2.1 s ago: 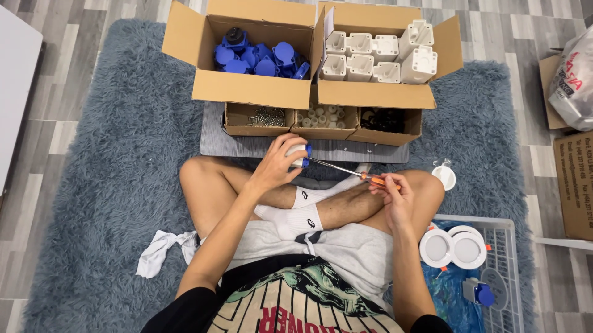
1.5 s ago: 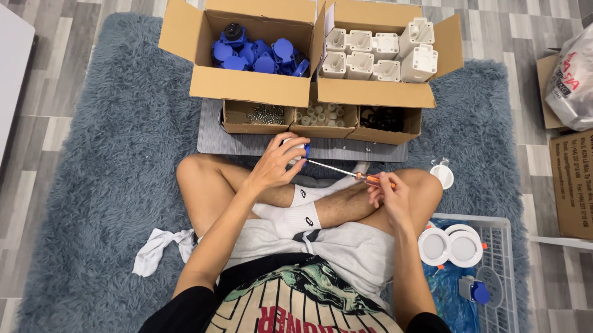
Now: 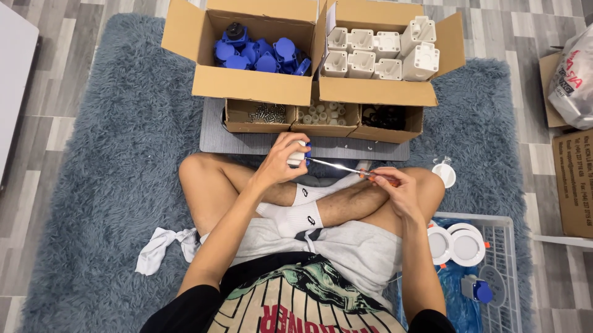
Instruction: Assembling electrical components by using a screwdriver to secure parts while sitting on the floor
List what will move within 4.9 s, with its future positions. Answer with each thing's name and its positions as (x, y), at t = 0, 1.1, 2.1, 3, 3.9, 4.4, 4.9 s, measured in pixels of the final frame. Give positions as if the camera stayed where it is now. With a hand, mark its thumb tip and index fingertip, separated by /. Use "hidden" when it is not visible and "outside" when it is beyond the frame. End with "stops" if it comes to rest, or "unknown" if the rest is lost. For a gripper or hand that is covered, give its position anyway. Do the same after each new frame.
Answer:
left hand: (306, 163)/(308, 152) (308, 164)/(309, 153) (296, 135)/(294, 134) (309, 163)/(308, 137) (308, 161)/(308, 156) stops
right hand: (376, 177)/(376, 171) (379, 167)/(375, 166) (386, 172)/(381, 168) (389, 175)/(387, 166) (391, 175)/(386, 170) (383, 176)/(375, 174) (391, 181)/(385, 173)

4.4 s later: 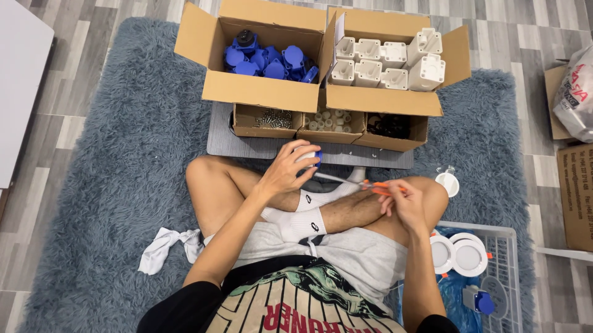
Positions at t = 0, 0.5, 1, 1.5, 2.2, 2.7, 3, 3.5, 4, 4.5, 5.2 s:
orange-handled screwdriver: (362, 184) (367, 182) (368, 181) (368, 180) (366, 179) (367, 180) (367, 181) (368, 180) (370, 180) (375, 179) (374, 174)
left hand: (317, 166)/(320, 161) (317, 167)/(322, 162) (317, 167)/(322, 162) (317, 167)/(322, 162) (315, 169)/(321, 164) (314, 169)/(320, 165) (315, 169)/(320, 164) (318, 168)/(320, 163) (319, 165)/(322, 162) (305, 139)/(308, 139) (317, 168)/(318, 143)
right hand: (390, 183)/(382, 181) (398, 188)/(393, 180) (400, 186)/(394, 179) (400, 185)/(393, 178) (384, 191)/(388, 178) (392, 184)/(391, 175) (394, 181)/(386, 179) (398, 184)/(390, 181) (400, 188)/(394, 183) (403, 187)/(397, 182) (400, 189)/(398, 178)

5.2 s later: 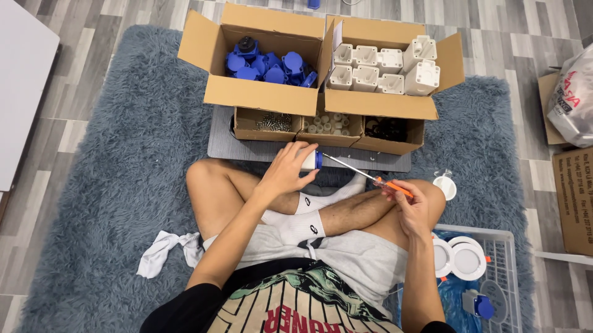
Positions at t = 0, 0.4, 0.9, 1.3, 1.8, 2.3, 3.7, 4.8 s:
orange-handled screwdriver: (371, 177) (369, 179) (364, 181) stops
left hand: (315, 170)/(316, 145) (311, 172)/(318, 157) (316, 169)/(316, 164) stops
right hand: (396, 191)/(395, 181) (403, 185)/(397, 179) (397, 185)/(391, 180) (397, 186)/(392, 181) (397, 186)/(392, 181) (396, 186)/(392, 181) (395, 182)/(387, 180) (388, 182)/(380, 179)

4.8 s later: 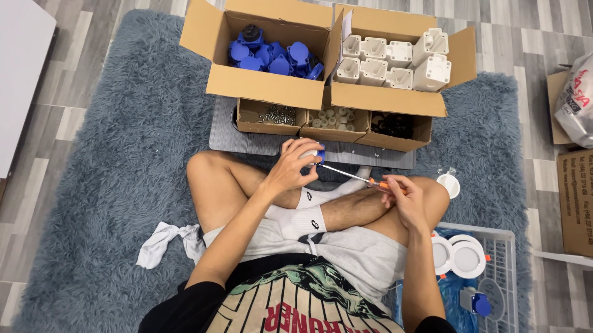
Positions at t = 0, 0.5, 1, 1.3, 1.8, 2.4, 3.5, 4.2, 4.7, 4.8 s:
orange-handled screwdriver: (366, 180) (367, 179) (367, 177) (367, 178) (368, 178) (332, 174) (318, 184) stops
white square socket housing: (309, 154) (310, 153) (310, 151) (310, 150) (305, 146) (306, 143) (311, 149) (312, 146) stops
blue socket cover with black insert: (321, 154) (322, 154) (321, 151) (321, 149) (320, 149) (321, 151) (318, 154) (312, 148) (328, 176) (330, 179)
left hand: (316, 166)/(321, 161) (317, 165)/(320, 162) (317, 165)/(319, 164) (317, 165)/(319, 164) (318, 159)/(319, 159) (281, 113)/(278, 113) (309, 165)/(324, 153) (314, 160)/(323, 146) (337, 191)/(334, 175) (338, 193)/(334, 177)
right hand: (392, 179)/(384, 175) (391, 183)/(387, 179) (387, 185)/(385, 176) (389, 183)/(387, 179) (396, 187)/(395, 181) (345, 183)/(342, 178) (278, 263)/(255, 264) (334, 181)/(330, 175) (342, 167)/(337, 161) (342, 168)/(337, 163)

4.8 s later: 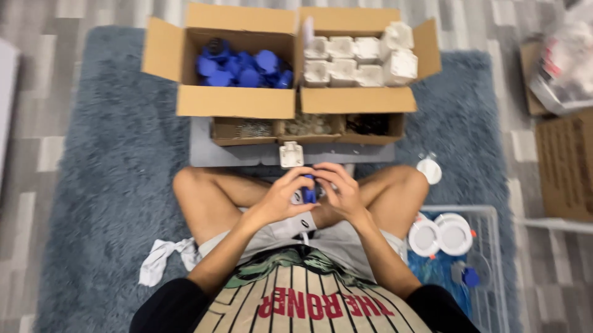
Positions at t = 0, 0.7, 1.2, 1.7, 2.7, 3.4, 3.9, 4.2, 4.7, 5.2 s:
orange-handled screwdriver: (301, 190) (301, 190) (295, 192) (301, 190) (313, 195) (315, 198) (316, 197) (314, 201) (309, 201) (311, 197)
blue socket cover with black insert: (309, 189) (272, 178) (263, 177) (251, 175) (258, 179) (258, 182) (259, 173) (259, 175) (254, 169) (257, 164)
left hand: (317, 204)/(311, 188) (290, 188)/(270, 176) (259, 177)/(256, 167) (241, 172)/(246, 163) (263, 173)/(265, 169) (268, 169)/(267, 178) (271, 164)/(269, 169) (270, 166)/(267, 174) (268, 156)/(264, 167) (270, 152)/(266, 161)
right hand: (318, 178)/(313, 174) (393, 133)/(385, 134) (298, 203)/(303, 189) (304, 201)/(307, 190) (328, 207)/(327, 196) (330, 208)/(325, 201) (328, 211)/(327, 200) (331, 210)/(324, 205) (325, 210)/(317, 204) (322, 211)/(320, 199)

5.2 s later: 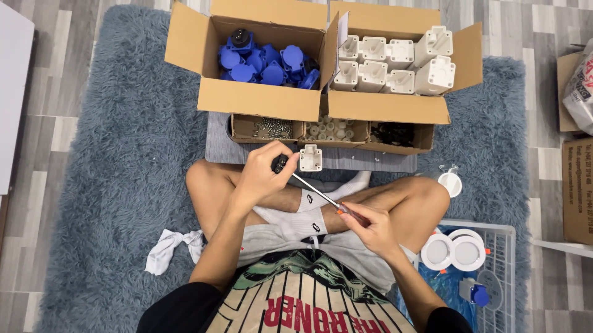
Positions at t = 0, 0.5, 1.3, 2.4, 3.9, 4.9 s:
orange-handled screwdriver: (332, 202) (321, 203) (322, 204) (322, 192) (317, 203) (317, 203)
blue socket cover with black insert: (280, 165) (274, 164) (278, 160) (273, 180) (308, 217) (310, 197)
left hand: (296, 155)/(291, 164) (289, 155)/(284, 167) (293, 156)/(284, 165) (291, 190)/(284, 169) (305, 193)/(314, 217) (311, 201)/(318, 185)
right hand: (342, 217)/(340, 204) (334, 215)/(330, 204) (331, 217)/(332, 205) (324, 206)/(325, 197) (325, 225)/(316, 201) (303, 216)/(322, 189)

